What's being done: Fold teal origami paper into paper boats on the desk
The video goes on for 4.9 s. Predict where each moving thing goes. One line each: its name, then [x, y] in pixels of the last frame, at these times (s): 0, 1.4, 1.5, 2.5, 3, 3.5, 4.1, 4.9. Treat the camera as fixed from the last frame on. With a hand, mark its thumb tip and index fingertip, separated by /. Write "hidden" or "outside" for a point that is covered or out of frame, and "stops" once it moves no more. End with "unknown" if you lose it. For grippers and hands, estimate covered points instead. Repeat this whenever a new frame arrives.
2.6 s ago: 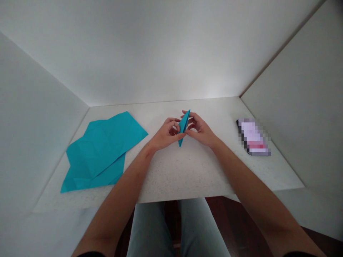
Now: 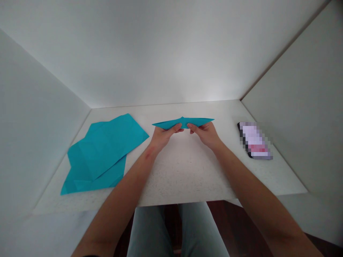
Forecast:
teal origami paper boat: [183, 123] [179, 121] [181, 122] [225, 124] stops
teal origami paper sheet: [108, 146] [108, 146] [108, 146] [108, 146] [109, 143] hidden [187, 158] [192, 158]
left hand: [182, 123]/[179, 118] [160, 110]/[163, 113] [159, 109]/[165, 113] unknown
right hand: [187, 125]/[190, 128] [198, 126]/[199, 124] [197, 131]/[197, 128] [141, 132]/[153, 130] [135, 119]/[139, 117] [283, 56]/[302, 29] [205, 192]/[196, 190] [176, 172]/[175, 153]

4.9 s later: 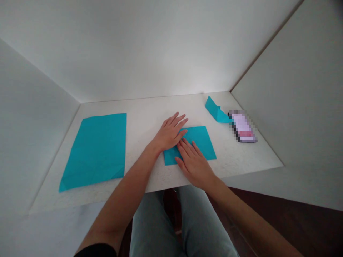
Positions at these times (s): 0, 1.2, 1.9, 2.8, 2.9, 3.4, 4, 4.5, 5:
teal origami paper sheet: [190, 145] [170, 130] [171, 127] [186, 135] [181, 134] [179, 129] [178, 130] stops
left hand: [185, 130]/[188, 121] [175, 127]/[174, 125] [169, 118]/[173, 123] [172, 119]/[168, 116] [166, 120]/[164, 116] [175, 128]/[172, 116] [180, 131]/[176, 118] [181, 131]/[172, 115] [166, 110]/[166, 119]
right hand: [175, 159]/[173, 142] [187, 139]/[176, 132] [182, 136]/[172, 133] [187, 121]/[186, 113] [188, 123]/[188, 110] [188, 119]/[186, 113] [183, 128]/[178, 122] [195, 130]/[194, 130] [181, 127]/[176, 123]

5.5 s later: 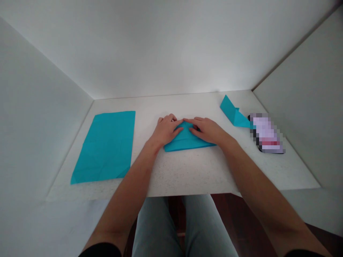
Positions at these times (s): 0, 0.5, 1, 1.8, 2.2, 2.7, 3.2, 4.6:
teal origami paper sheet: [186, 137] [186, 137] [188, 137] [188, 137] [188, 138] [191, 122] [193, 111] [194, 125]
left hand: [182, 128]/[184, 120] [174, 143]/[173, 135] [180, 138]/[181, 136] [176, 141]/[171, 128] [176, 141]/[172, 133] [176, 126]/[170, 124] [179, 119]/[175, 116] [177, 135]/[181, 134]
right hand: [190, 129]/[183, 120] [185, 130]/[184, 122] [198, 141]/[191, 127] [202, 135]/[205, 125] [201, 136]/[202, 131] [204, 121]/[208, 119] [209, 115]/[214, 109] [215, 115]/[206, 115]

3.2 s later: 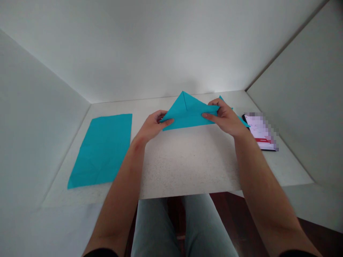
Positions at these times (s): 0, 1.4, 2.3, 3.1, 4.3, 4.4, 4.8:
teal origami paper sheet: [188, 112] [190, 126] [188, 134] [191, 135] stops
left hand: [174, 121]/[170, 117] [173, 136]/[178, 135] [172, 127]/[168, 125] [176, 129]/[174, 127] [174, 133]/[171, 123] [175, 134]/[171, 123] [173, 132]/[172, 126]
right hand: [203, 116]/[208, 109] [209, 115]/[201, 115] [186, 139]/[185, 127] [216, 139]/[206, 136] [204, 133]/[204, 125] [204, 134]/[206, 125] [203, 133]/[205, 130]

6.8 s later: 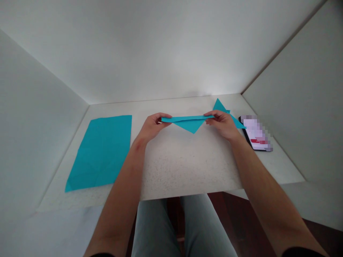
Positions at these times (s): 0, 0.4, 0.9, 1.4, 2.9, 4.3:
teal origami paper sheet: [189, 122] [185, 117] [185, 122] [185, 123] [190, 115] [185, 133]
left hand: [171, 123]/[171, 118] [169, 123]/[166, 125] [172, 130]/[171, 129] [170, 130]/[167, 127] [174, 122]/[170, 122] [176, 129]/[180, 122]
right hand: [204, 120]/[205, 116] [202, 120]/[207, 121] [201, 126]/[202, 129] [200, 128]/[201, 127] [201, 118]/[204, 111] [196, 128]/[185, 123]

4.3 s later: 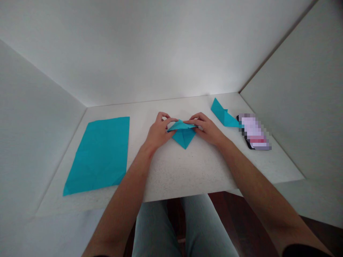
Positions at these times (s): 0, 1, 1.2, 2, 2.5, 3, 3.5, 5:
teal origami paper sheet: [183, 133] [184, 137] [184, 137] [183, 138] [184, 138] [185, 136] [187, 124] [190, 127]
left hand: [174, 130]/[178, 122] [179, 137]/[181, 130] [182, 143]/[181, 126] [175, 136]/[175, 131] [174, 139]/[172, 133] [176, 135]/[174, 133] [176, 125]/[174, 122] [177, 124]/[178, 127]
right hand: [194, 128]/[183, 123] [193, 145]/[191, 134] [193, 139]/[190, 133] [187, 134]/[183, 133] [191, 135]/[194, 131] [191, 134]/[192, 131] [195, 125]/[198, 122] [201, 119]/[195, 121]

